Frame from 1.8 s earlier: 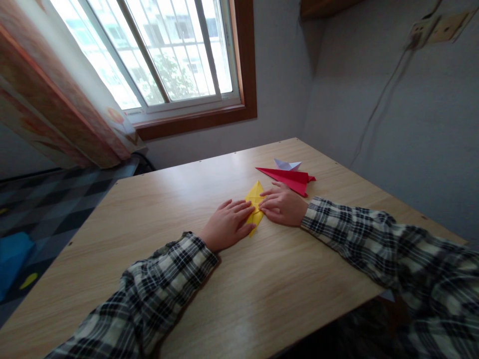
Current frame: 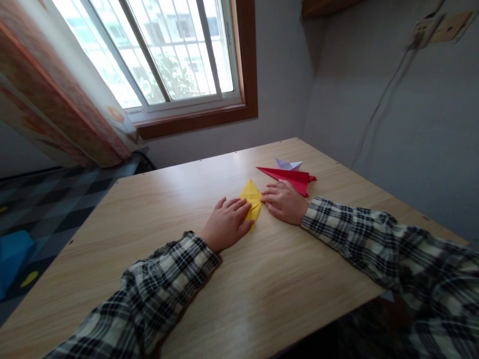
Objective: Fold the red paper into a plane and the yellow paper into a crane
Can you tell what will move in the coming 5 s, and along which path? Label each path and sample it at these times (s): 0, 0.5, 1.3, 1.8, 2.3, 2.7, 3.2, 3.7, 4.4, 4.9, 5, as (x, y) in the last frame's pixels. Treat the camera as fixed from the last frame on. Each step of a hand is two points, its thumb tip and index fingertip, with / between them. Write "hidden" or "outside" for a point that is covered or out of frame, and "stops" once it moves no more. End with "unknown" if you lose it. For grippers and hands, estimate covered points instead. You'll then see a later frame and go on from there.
left hand: (254, 221)/(253, 208) (254, 221)/(253, 208) (253, 221)/(249, 216) (253, 220)/(250, 215) (252, 220)/(249, 211) (251, 219)/(246, 194) (251, 219)/(247, 193) (251, 220)/(246, 197) (253, 221)/(250, 200) stops

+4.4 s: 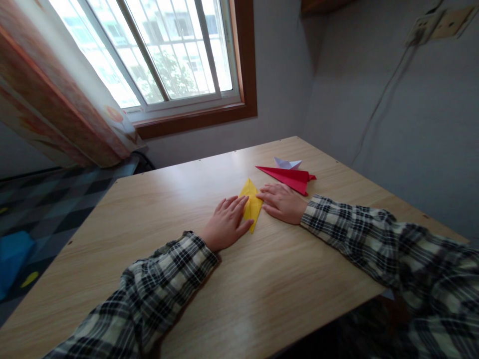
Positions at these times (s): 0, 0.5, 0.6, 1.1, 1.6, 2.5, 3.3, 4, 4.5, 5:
left hand: (253, 221)/(249, 199) (253, 221)/(248, 200) (253, 220)/(248, 199) (251, 217)/(249, 202) (250, 217)/(249, 200) (247, 209)/(248, 199) (248, 216)/(249, 207) (249, 213)/(249, 208) (246, 211)/(248, 208) (245, 212)/(247, 212)
right hand: (263, 207)/(256, 197) (262, 207)/(255, 198) (263, 207)/(256, 199) (260, 206)/(258, 199) (262, 201)/(262, 207) (262, 198)/(264, 199) stops

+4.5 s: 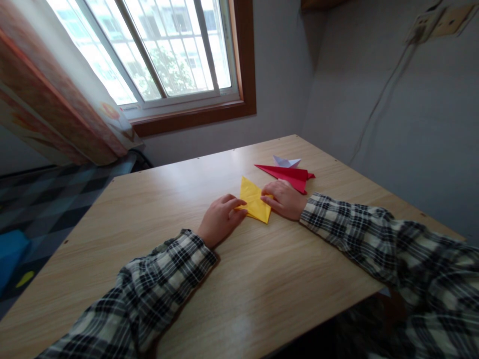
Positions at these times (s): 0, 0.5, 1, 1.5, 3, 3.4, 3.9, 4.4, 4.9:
left hand: (245, 210)/(247, 206) (243, 210)/(245, 210) (242, 210)/(246, 203) (239, 205)/(241, 205) (236, 209)/(240, 203) (234, 206)/(239, 199) (240, 206)/(242, 201) (235, 199)/(242, 195) (242, 206)/(244, 195)

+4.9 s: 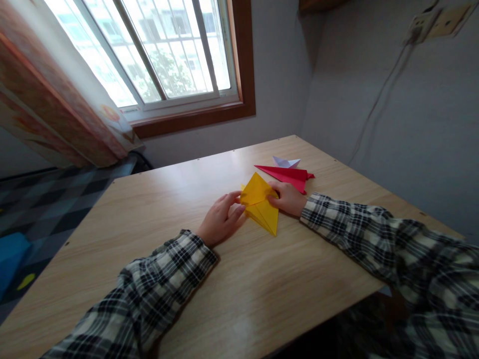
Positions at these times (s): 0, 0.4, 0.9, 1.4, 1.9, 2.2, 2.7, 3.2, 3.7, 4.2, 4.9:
yellow origami paper: (259, 203) (257, 206) (255, 209) (256, 210) (256, 211) (256, 211) (256, 210) (254, 211) stops
right hand: (268, 197)/(260, 192) (266, 201)/(259, 198) (265, 204)/(255, 200) (264, 203)/(256, 200) (264, 203)/(255, 198) (264, 203)/(255, 200) (261, 193)/(255, 199) (264, 200)/(252, 196) (263, 204)/(251, 198) stops

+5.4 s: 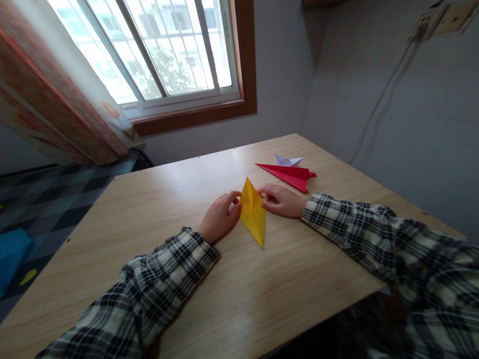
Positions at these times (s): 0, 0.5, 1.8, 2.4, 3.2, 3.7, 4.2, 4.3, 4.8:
yellow origami paper: (253, 210) (255, 212) (254, 210) (255, 213) (257, 217) stops
left hand: (239, 205)/(245, 200) (242, 209)/(247, 198) (244, 209)/(248, 206) (251, 213)/(251, 204) (253, 216)/(257, 202) (253, 217)/(261, 205) (252, 217)/(262, 211) stops
right hand: (263, 204)/(254, 196) (262, 207)/(255, 197) (262, 207)/(258, 205) (260, 209)/(257, 207) (259, 205)/(255, 202) (260, 201)/(256, 199) (261, 199)/(258, 196) (261, 200)/(256, 194) (261, 198)/(257, 192)

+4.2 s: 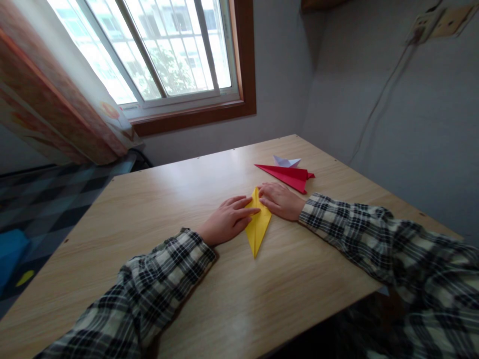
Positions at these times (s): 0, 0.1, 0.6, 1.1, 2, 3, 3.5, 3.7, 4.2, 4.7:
yellow origami paper: (257, 219) (257, 219) (258, 220) (256, 215) (246, 205) stops
left hand: (251, 218)/(261, 212) (251, 218)/(261, 213) (252, 218)/(262, 214) (249, 215)/(257, 208) (247, 212)/(243, 198) stops
right hand: (260, 199)/(256, 197) (260, 201)/(255, 195) (260, 199)/(256, 192) (261, 197)/(254, 189) (260, 208)/(252, 208) (267, 218)/(262, 231) (262, 218)/(257, 228) (262, 220)/(258, 230) (265, 220)/(263, 234) (267, 202)/(252, 196)

